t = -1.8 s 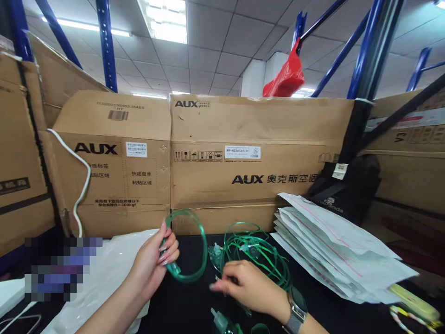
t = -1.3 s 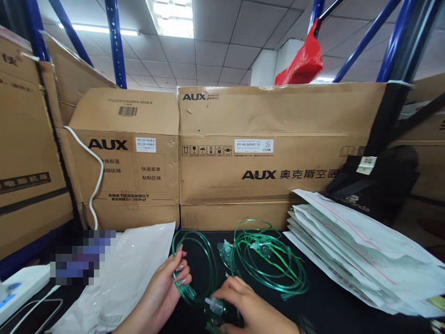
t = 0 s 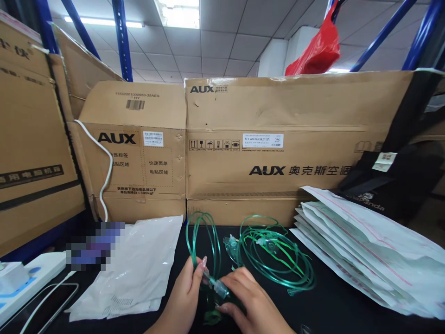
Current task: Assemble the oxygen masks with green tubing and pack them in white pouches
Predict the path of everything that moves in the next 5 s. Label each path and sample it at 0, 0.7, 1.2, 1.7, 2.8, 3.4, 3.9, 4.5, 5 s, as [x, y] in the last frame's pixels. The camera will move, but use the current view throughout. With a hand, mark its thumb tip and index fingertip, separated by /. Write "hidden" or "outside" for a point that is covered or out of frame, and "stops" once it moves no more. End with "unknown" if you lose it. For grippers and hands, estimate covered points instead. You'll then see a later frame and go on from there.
coiled green tubing: [203, 249] [205, 252] [207, 252] [209, 249] [202, 263] [209, 267] [208, 263] [214, 256] [203, 252]
green oxygen mask with elastic strap: [227, 297] [227, 298] [227, 303] [226, 303] [224, 305] [229, 309] [234, 296] [242, 291] [218, 321]
left hand: [206, 261]/[207, 271] [212, 264]/[209, 285] [214, 270]/[210, 287] [217, 274]/[211, 290] [188, 246]/[194, 252] [199, 260]/[202, 257] [206, 260]/[212, 263] [223, 275]/[229, 286] [202, 250]/[206, 263]
right hand: [223, 305]/[216, 287] [226, 303]/[219, 295] [231, 299]/[221, 300] [229, 297]/[220, 298] [224, 316]/[214, 288] [222, 304]/[209, 304] [228, 299]/[214, 297] [235, 290]/[235, 289] [243, 260]/[241, 280]

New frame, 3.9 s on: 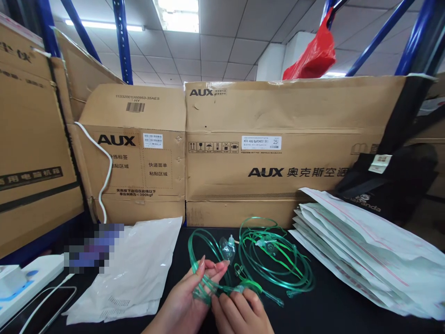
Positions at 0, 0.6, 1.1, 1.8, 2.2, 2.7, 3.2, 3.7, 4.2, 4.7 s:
coiled green tubing: [207, 264] [214, 257] [202, 253] [207, 248] [217, 257] [222, 266] [236, 251] [253, 236] [268, 228] [261, 233]
green oxygen mask with elastic strap: [233, 297] [241, 292] [217, 322] [230, 280] [251, 263] [259, 255] [272, 245] [285, 236] [301, 230] [291, 238]
white pouch with clear front: [131, 270] [131, 270] [131, 270] [131, 270] [131, 270] [131, 270] [133, 268] [139, 258] [184, 263] [182, 255]
left hand: [206, 261]/[211, 264] [222, 276]/[229, 287] [202, 251]/[205, 264] [193, 257]/[188, 284] [217, 270]/[217, 309] [217, 274]/[217, 270] [175, 260]/[160, 240] [159, 257]/[168, 235] [171, 267]/[178, 254] [200, 284]/[208, 275]
right hand: [228, 300]/[214, 299] [235, 292]/[234, 290] [242, 261]/[240, 281] [238, 300]/[209, 274] [239, 271]/[236, 262] [239, 262]/[248, 263] [256, 247]/[267, 254] [270, 237]/[274, 240] [282, 231]/[291, 236] [273, 236]/[282, 242]

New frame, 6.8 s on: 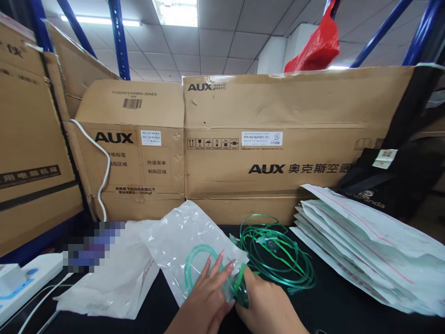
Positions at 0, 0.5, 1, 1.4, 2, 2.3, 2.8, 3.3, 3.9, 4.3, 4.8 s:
coiled green tubing: [212, 283] [210, 285] [210, 293] [203, 282] [196, 276] [199, 278] [194, 276] [193, 277] [208, 262] [206, 264] [186, 293]
green oxygen mask with elastic strap: [241, 288] [238, 280] [222, 254] [215, 246] [210, 247] [211, 251] [207, 250] [207, 257] [221, 247] [220, 248] [200, 266]
white pouch with clear front: [193, 254] [192, 257] [175, 265] [166, 263] [175, 253] [197, 271] [193, 270] [195, 274] [209, 259] [206, 260] [186, 286]
left hand: [229, 301]/[239, 296] [237, 308]/[244, 300] [210, 271]/[213, 281] [194, 256]/[197, 268] [213, 280]/[221, 254] [231, 298]/[243, 282] [228, 297]/[240, 285] [222, 293]/[229, 290] [216, 294]/[235, 273] [233, 307]/[243, 288] [244, 324]/[252, 305]
right hand: [250, 299]/[237, 278] [235, 296]/[226, 272] [235, 268]/[231, 256] [239, 266]/[242, 244] [225, 290]/[213, 282] [232, 268]/[226, 284] [224, 283]/[221, 292] [224, 301]/[226, 305] [231, 278]/[231, 280] [227, 280]/[222, 276] [226, 294]/[217, 295]

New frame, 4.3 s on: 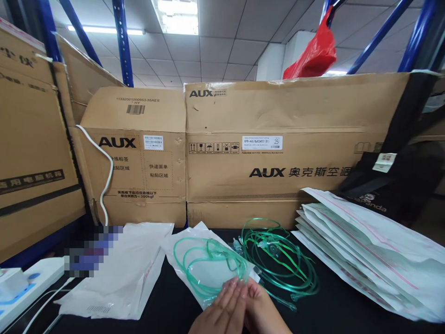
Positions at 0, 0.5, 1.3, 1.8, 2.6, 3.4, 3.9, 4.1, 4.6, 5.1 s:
coiled green tubing: [207, 269] [187, 298] [181, 306] [181, 302] [181, 304] [185, 307] [188, 310] [205, 303] [208, 288] [214, 286]
green oxygen mask with elastic strap: [221, 252] [201, 271] [200, 274] [204, 272] [201, 272] [204, 281] [208, 269] [210, 264] [220, 251] [216, 249]
white pouch with clear front: [207, 264] [187, 292] [178, 300] [179, 298] [181, 298] [183, 300] [192, 298] [205, 290] [208, 281] [216, 280]
left hand: [235, 313]/[245, 293] [247, 331]/[254, 311] [207, 276]/[211, 265] [204, 271]/[213, 274] [204, 268]/[210, 267] [204, 276]/[213, 269] [218, 297]/[228, 280] [190, 250]/[188, 229] [181, 247]/[188, 245] [192, 261]/[201, 249]
right hand: [229, 285]/[223, 281] [228, 300]/[219, 301] [223, 298]/[227, 308] [240, 267]/[244, 275] [227, 293]/[236, 304] [225, 302]/[220, 302] unknown

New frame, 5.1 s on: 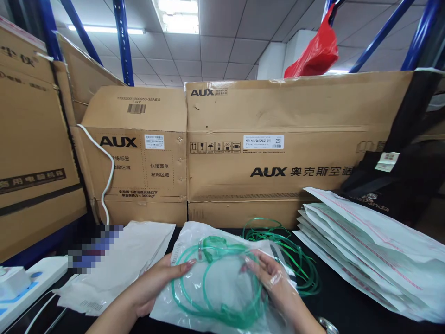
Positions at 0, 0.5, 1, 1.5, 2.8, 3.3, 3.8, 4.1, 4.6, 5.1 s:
coiled green tubing: [216, 286] [212, 282] [214, 270] [301, 220] hidden hidden hidden hidden hidden hidden
green oxygen mask with elastic strap: [217, 249] [210, 249] [208, 241] [284, 193] hidden hidden hidden hidden hidden hidden
white pouch with clear front: [217, 280] [215, 279] [222, 271] [319, 226] [379, 216] stops
green oxygen mask without strap: hidden hidden hidden hidden [240, 251] [235, 250] [234, 277] [227, 276] [211, 267] [214, 269]
small metal nose clip: [242, 281] [242, 281] [242, 281] [242, 281] [242, 281] [242, 281] [242, 281] [242, 281] [242, 281] [233, 283]
left hand: [194, 261]/[202, 249] [197, 265]/[203, 247] [194, 256]/[196, 239] [205, 268]/[210, 261] [207, 270]/[208, 266] [213, 274]/[215, 271] [223, 288]/[216, 269] [217, 285]/[215, 271] [207, 272]/[197, 256] [200, 262]/[202, 267]
right hand: [246, 258]/[242, 268] [241, 265]/[238, 283] [271, 242]/[253, 243] [349, 238]/[345, 232] [241, 268]/[239, 252] [235, 258]/[238, 246] [244, 269]/[238, 273] [237, 277]/[232, 263] [225, 317]/[209, 297] [227, 308]/[212, 302]

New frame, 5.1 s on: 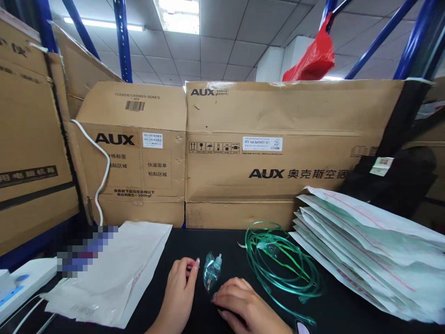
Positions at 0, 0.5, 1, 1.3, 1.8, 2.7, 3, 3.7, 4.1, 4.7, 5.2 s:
small metal nose clip: [231, 287] [223, 288] [215, 289] [224, 282] [216, 293] [218, 291] [218, 298] [218, 292] stops
left hand: [197, 263]/[200, 269] [213, 272]/[210, 282] [208, 266]/[206, 270] [211, 270]/[204, 273] [213, 274]/[214, 276] [220, 287]/[216, 281] [219, 286]/[222, 284] [218, 282]/[217, 280] [220, 283]/[219, 284] [218, 284]/[216, 287] [219, 280]/[216, 284]
right hand: [225, 311]/[209, 305] [210, 304]/[210, 286] [217, 297]/[220, 298] [222, 288]/[228, 286] [219, 293]/[222, 296] [223, 287]/[227, 278] [223, 300]/[212, 280] [225, 305]/[224, 284] [225, 291]/[228, 282] [223, 296]/[231, 292] [222, 292]/[231, 287]

